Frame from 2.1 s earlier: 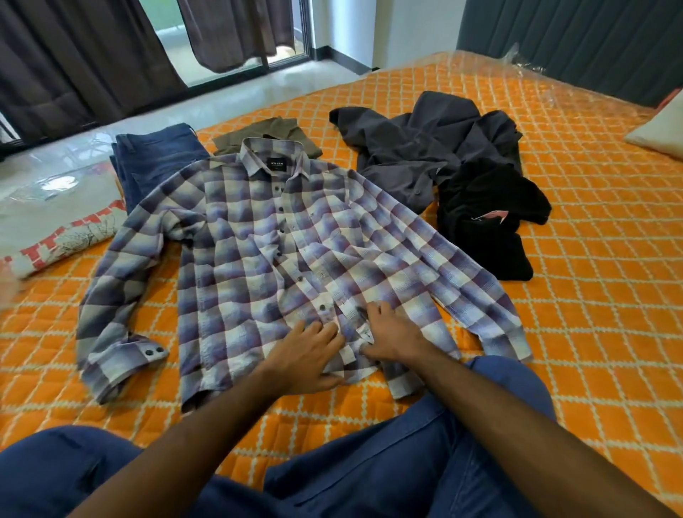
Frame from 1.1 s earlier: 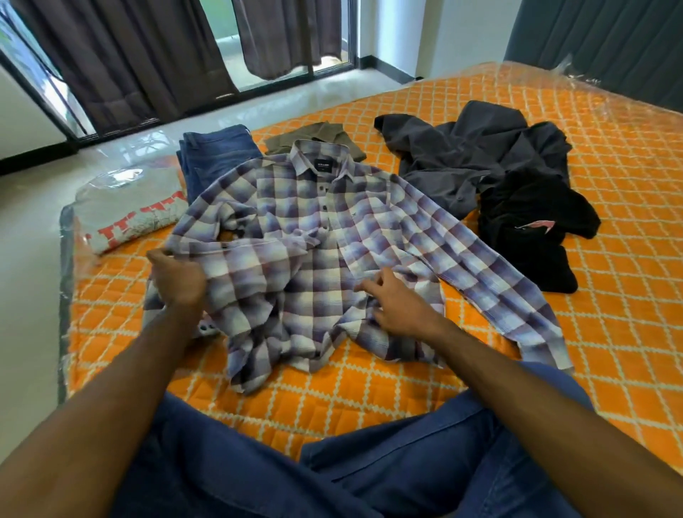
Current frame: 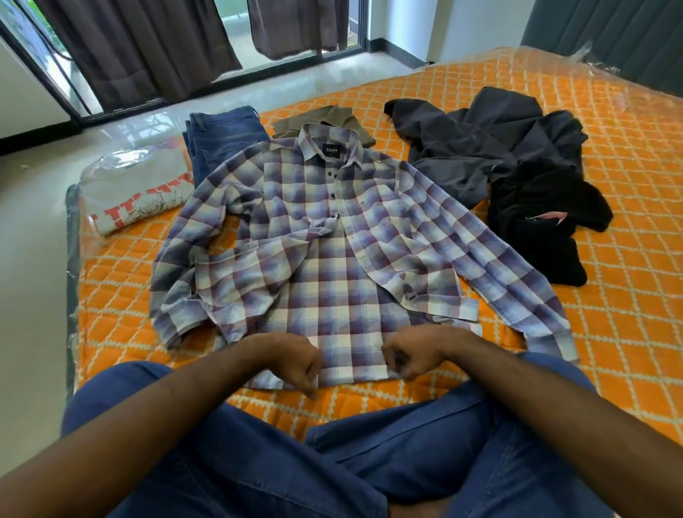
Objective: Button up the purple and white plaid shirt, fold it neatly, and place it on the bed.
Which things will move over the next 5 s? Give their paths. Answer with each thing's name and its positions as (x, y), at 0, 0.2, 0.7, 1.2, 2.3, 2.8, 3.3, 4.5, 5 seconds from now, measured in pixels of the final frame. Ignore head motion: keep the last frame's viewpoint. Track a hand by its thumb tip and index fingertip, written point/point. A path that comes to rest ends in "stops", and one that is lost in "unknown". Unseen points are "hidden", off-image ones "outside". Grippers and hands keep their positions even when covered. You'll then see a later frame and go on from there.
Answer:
purple and white plaid shirt: (335, 248) (335, 250) (338, 252) (341, 252) (335, 250) (328, 255) (329, 250) (326, 247) (321, 245)
left hand: (316, 394)/(299, 384) (338, 352)/(335, 354) (388, 299)/(391, 308) (349, 277)/(358, 284) (327, 347)/(323, 336) (247, 287)/(242, 237) (245, 263)/(247, 237) (316, 303)/(323, 301) (312, 301)/(306, 306)
right hand: (402, 377)/(393, 366) (394, 335)/(388, 327) (447, 283)/(441, 282) (413, 303)/(433, 290) (371, 324)/(364, 315) (331, 353)/(315, 337) (327, 343)/(313, 336) (341, 311)/(340, 309) (308, 305)/(312, 303)

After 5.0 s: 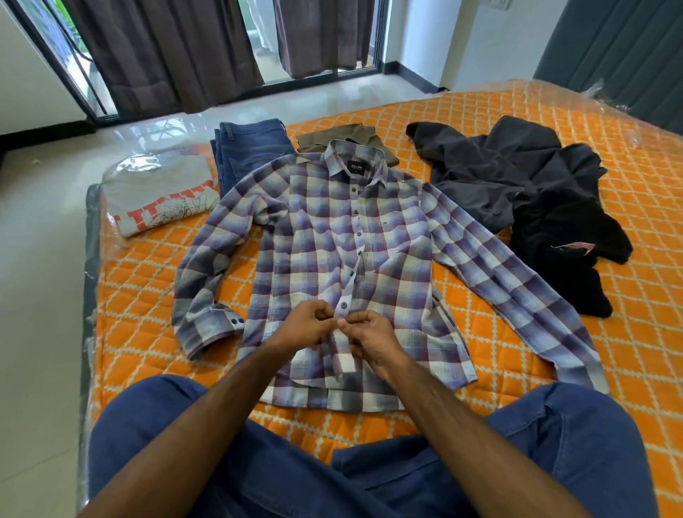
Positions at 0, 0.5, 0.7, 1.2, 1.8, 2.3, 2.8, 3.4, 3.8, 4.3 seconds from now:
left hand: (343, 318)/(337, 323) (308, 291)/(304, 295) (323, 302)/(319, 307) (345, 324)/(347, 325) (361, 317)/(357, 317) (357, 312)/(357, 317) (355, 315)/(355, 318) (353, 319)/(352, 320) stops
right hand: (338, 322)/(341, 320) (321, 332)/(351, 320) (334, 327)/(352, 319) (370, 332)/(378, 335) (359, 318)/(363, 321) (374, 316)/(378, 320) (365, 318)/(365, 313) (365, 319)/(361, 316) (366, 321)/(362, 318) (357, 325)/(358, 321)

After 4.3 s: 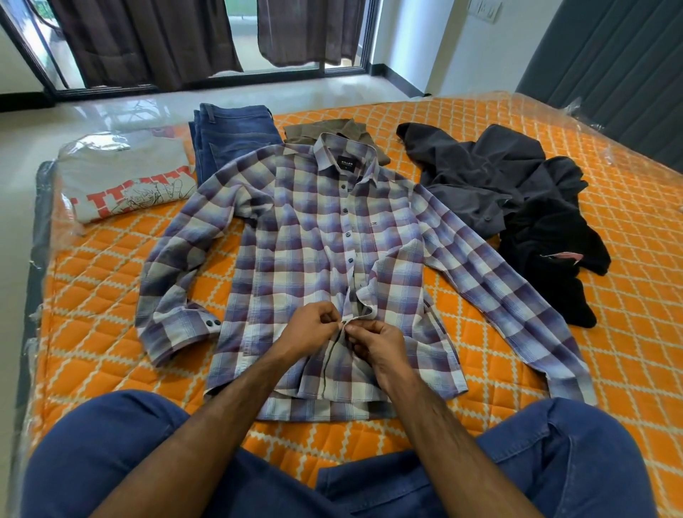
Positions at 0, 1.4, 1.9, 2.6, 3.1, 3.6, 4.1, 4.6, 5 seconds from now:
right hand: (346, 330)/(347, 326) (346, 327)/(346, 329) (349, 318)/(352, 321) (350, 315)/(345, 314) (348, 323)/(346, 322) (348, 325)/(347, 322) (345, 328)/(348, 326) (355, 322)/(355, 322) (345, 380)/(350, 349)

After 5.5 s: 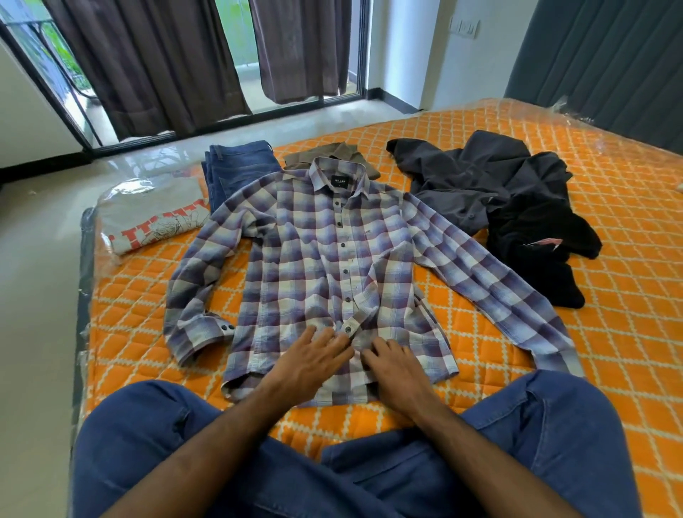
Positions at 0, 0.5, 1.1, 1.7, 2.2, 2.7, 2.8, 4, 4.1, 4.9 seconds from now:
left hand: (314, 370)/(351, 343) (347, 394)/(351, 365) (348, 378)/(348, 371) (344, 301)/(353, 296) (348, 301)/(348, 299) stops
right hand: (366, 378)/(360, 352) (401, 372)/(389, 378) (362, 381)/(360, 364) (364, 293)/(361, 284) (367, 291)/(368, 285) (346, 300)/(361, 297) (358, 301)/(361, 296) (355, 296)/(356, 289) (355, 299)/(358, 290) (359, 300)/(362, 289)

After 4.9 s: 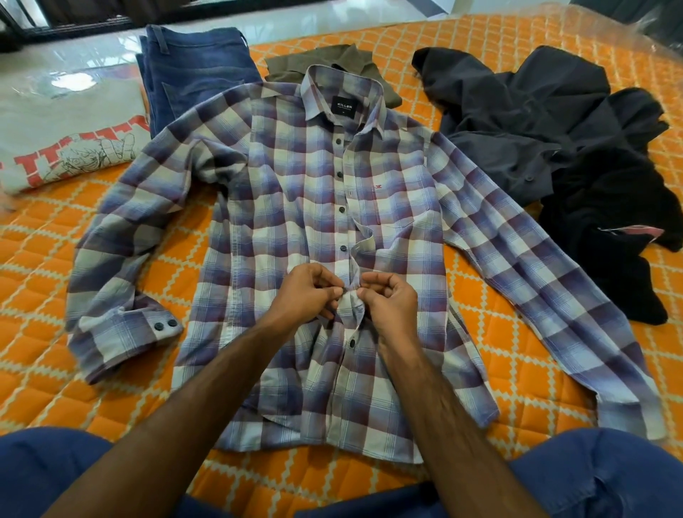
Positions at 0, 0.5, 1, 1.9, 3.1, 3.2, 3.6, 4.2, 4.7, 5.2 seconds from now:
left hand: (337, 290)/(338, 286) (336, 291)/(338, 287) (334, 293)/(336, 289) (342, 288)/(339, 289) (333, 245)/(341, 237) (334, 244)/(341, 239) (339, 249)/(341, 245) (338, 246)/(341, 242) stops
right hand: (357, 293)/(363, 279) (355, 291)/(359, 283) (345, 294)/(354, 283) (345, 290)/(347, 288) (345, 238)/(363, 245) (342, 242)/(358, 255) (356, 239)/(364, 246) (352, 247)/(352, 246) (342, 252)/(343, 253) (340, 249)/(342, 252)

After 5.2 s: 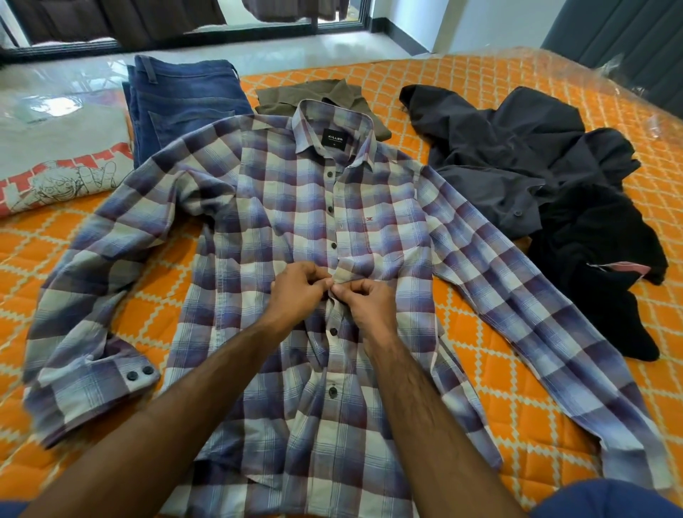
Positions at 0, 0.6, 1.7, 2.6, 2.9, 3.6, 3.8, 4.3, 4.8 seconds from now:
left hand: (331, 278)/(334, 279) (327, 282)/(323, 263) (334, 237)/(330, 236) (328, 243)/(327, 238) (326, 244)/(328, 239) (328, 241)/(330, 242) (334, 246)/(335, 242) (323, 244)/(319, 233) (333, 238)/(323, 238)
right hand: (332, 285)/(334, 288) (342, 283)/(339, 288) (350, 233)/(357, 236) (341, 242)/(344, 243) (341, 242)/(342, 242) (332, 245)/(339, 254) (333, 246)/(338, 252) (335, 243)/(336, 251) (360, 236)/(356, 236)

